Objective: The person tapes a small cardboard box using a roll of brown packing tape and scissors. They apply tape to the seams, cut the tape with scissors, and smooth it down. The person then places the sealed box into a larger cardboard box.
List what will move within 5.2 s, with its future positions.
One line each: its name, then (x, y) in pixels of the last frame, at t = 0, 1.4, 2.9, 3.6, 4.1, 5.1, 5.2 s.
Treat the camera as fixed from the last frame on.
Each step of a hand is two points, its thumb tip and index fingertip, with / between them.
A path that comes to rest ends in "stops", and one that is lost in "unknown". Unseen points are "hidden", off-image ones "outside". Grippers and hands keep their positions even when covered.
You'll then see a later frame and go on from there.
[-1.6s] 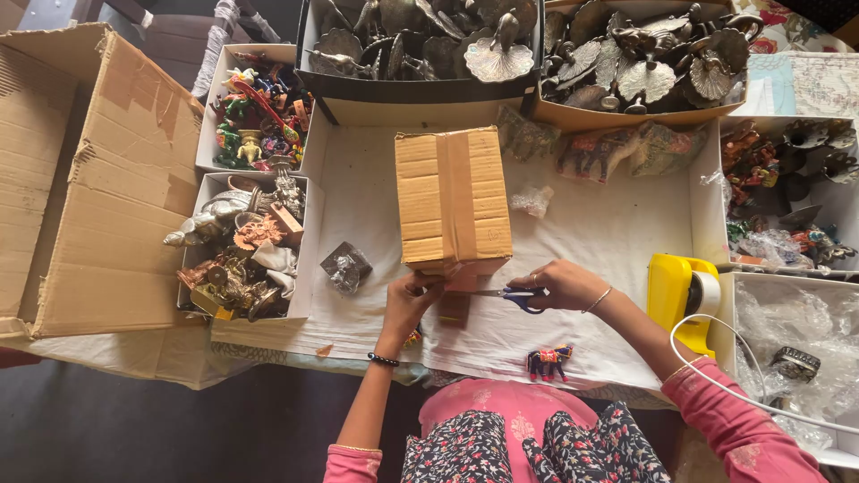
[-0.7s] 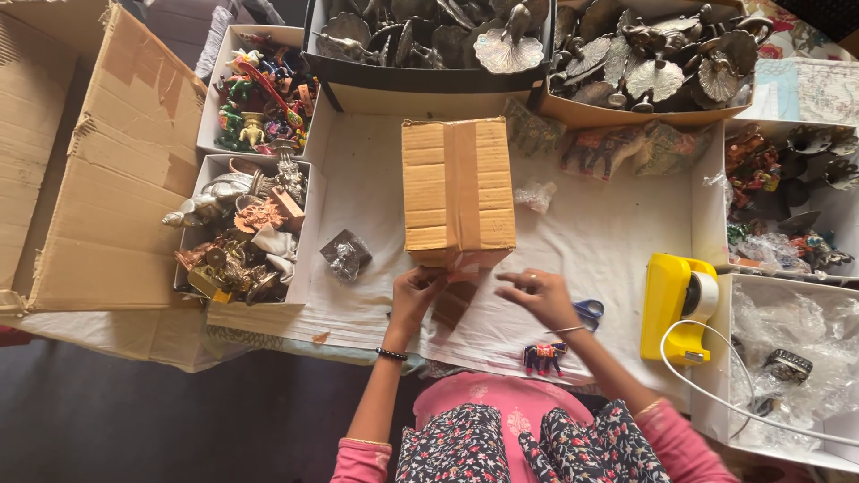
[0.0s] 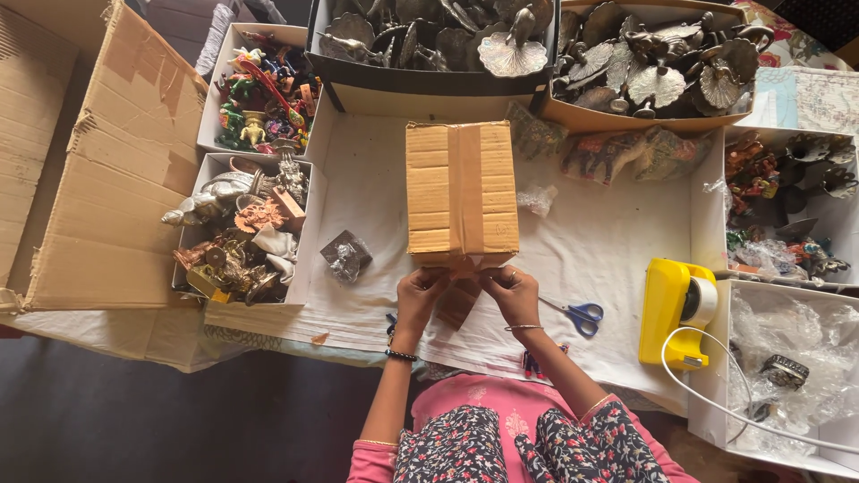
left hand: (447, 277)/(448, 273) (450, 287)/(450, 283) (452, 320)/(453, 327) (448, 329)/(450, 337) (447, 332)/(449, 339) (447, 282)/(455, 306) (455, 286)/(469, 307)
right hand: (482, 279)/(483, 278) (478, 282)/(479, 282) (494, 312)/(490, 315) (487, 322)/(485, 328) (484, 327)/(483, 331) (491, 318)/(489, 324) (491, 316)/(489, 323)

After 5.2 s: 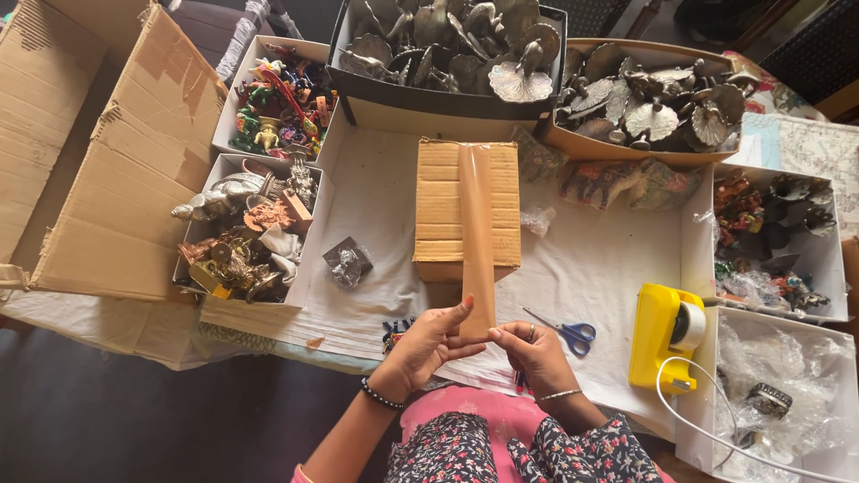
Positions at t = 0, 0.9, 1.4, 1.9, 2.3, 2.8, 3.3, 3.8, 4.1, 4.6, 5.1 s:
left hand: (464, 299)/(475, 321) (474, 319)/(482, 328) (471, 320)/(480, 329) (468, 325)/(476, 333) (464, 330)/(468, 335) (463, 332)/(466, 328) (465, 319)/(471, 318) (464, 314)/(460, 306) (459, 317)/(456, 319) (455, 312)/(454, 304) (457, 301)/(451, 297)
right hand: (496, 332)/(494, 338) (500, 339)/(497, 340) (491, 215)/(474, 172) (473, 180)/(453, 146) (473, 223)/(450, 175) (477, 289)/(449, 234) (480, 340)/(452, 301) (480, 322)/(479, 321) (477, 322)/(475, 321) (476, 312)/(490, 302) (478, 299)/(503, 307)

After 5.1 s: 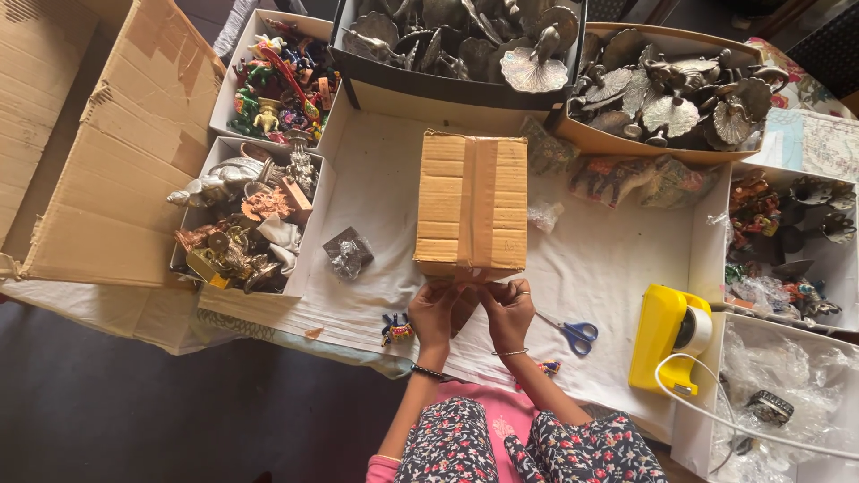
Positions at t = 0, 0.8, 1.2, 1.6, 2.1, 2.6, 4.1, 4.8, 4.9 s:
small cardboard box: (471, 205) (471, 205) (476, 196) (478, 211) (472, 204) (506, 209) (545, 264) stops
roll of brown packing tape: (462, 313) (462, 313) (462, 313) (462, 313) (462, 313) (462, 313) (579, 394) (581, 297) (573, 276)
left hand: (458, 287)/(453, 282) (418, 286)/(363, 270) (461, 258)/(422, 222) (452, 258)/(418, 236) (403, 218)/(403, 187) (465, 154)/(463, 146) (567, 410)/(570, 390) (586, 343)/(573, 309) (580, 319)/(571, 286)
right hand: (480, 286)/(506, 294) (535, 289)/(588, 275) (472, 269)/(522, 246) (483, 269)/(540, 244) (519, 205)/(533, 169) (601, 216)/(574, 203) (571, 366)/(569, 341) (620, 312)/(621, 275) (600, 313)/(582, 281)

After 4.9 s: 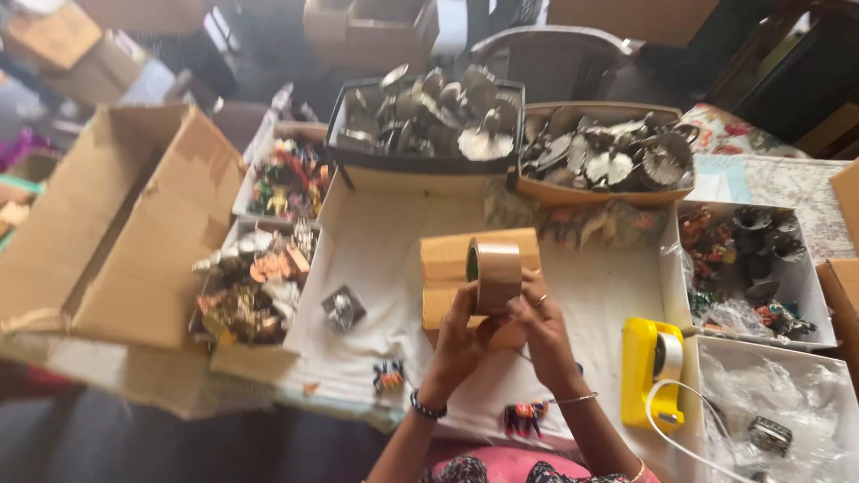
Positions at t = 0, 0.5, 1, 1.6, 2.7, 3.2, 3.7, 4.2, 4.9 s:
roll of brown packing tape: (494, 276) (492, 264) (548, 244) (576, 248) (569, 245) (549, 259) (547, 258) (523, 261) (523, 268)
left hand: (506, 316)/(493, 285) (502, 302)/(496, 278) (499, 284)/(509, 279) (527, 279)/(535, 277) (540, 284)/(519, 244) (553, 303)/(545, 260) (555, 305)/(545, 260) (528, 291)/(517, 250) (524, 296)/(520, 255)
right hand: (516, 305)/(502, 281) (520, 273)/(505, 263) (525, 284)/(530, 269) (541, 285)/(549, 271) (567, 285)/(563, 274) (572, 284)/(562, 260) (580, 282)/(562, 263) (565, 274)/(575, 241) (554, 268)/(555, 259)

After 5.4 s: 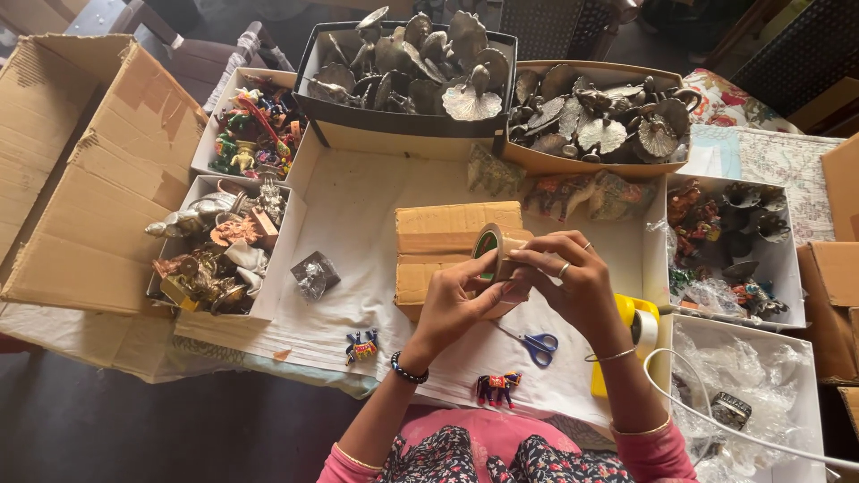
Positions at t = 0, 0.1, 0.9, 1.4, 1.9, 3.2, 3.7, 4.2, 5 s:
roll of brown packing tape: (503, 259) (504, 258) (486, 230) (467, 245) (474, 232) (484, 238) (461, 241) (440, 233) (394, 191)
left hand: (500, 288)/(500, 246) (502, 287)/(500, 247) (462, 261)/(468, 236) (499, 265)/(469, 224) (475, 236)/(472, 222) (391, 246)/(365, 229) (358, 236)/(367, 235) (345, 244)/(354, 244) (308, 237)/(315, 234)
right hand: (517, 273)/(516, 251) (520, 268)/(519, 253) (519, 233)/(516, 234) (488, 224)/(485, 227) (506, 234)/(507, 217) (502, 256)/(514, 217) (467, 252)/(490, 231) (458, 222)/(466, 209) (418, 150)/(417, 137)

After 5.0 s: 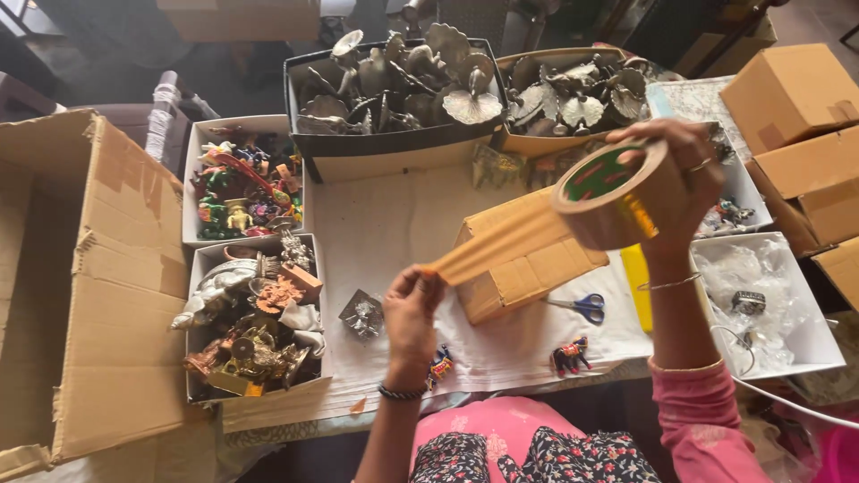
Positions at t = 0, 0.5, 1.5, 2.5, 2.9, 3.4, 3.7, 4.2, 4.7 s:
small cardboard box: (528, 256) (528, 256) (528, 256) (528, 256) (528, 256) (528, 256) (538, 255) (552, 229) (590, 233)
roll of brown packing tape: (617, 192) (702, 180) (727, 277) (727, 313) (755, 309) (803, 284) (630, 324) (638, 199) (662, 183)
left hand: (424, 273)/(428, 268) (519, 312)/(507, 290) (568, 320)/(535, 311) (552, 305)/(544, 301) (563, 332)/(546, 318) (528, 287)/(517, 283) (535, 238)/(527, 232) (524, 324)/(516, 320) (503, 299)/(499, 290)
right hand: (655, 143)/(644, 132) (690, 132)/(713, 106) (707, 258)/(695, 261) (709, 306)/(697, 322) (743, 297)/(724, 298) (836, 293)/(796, 236) (656, 304)/(639, 294) (646, 172)/(617, 163) (656, 159)/(664, 140)

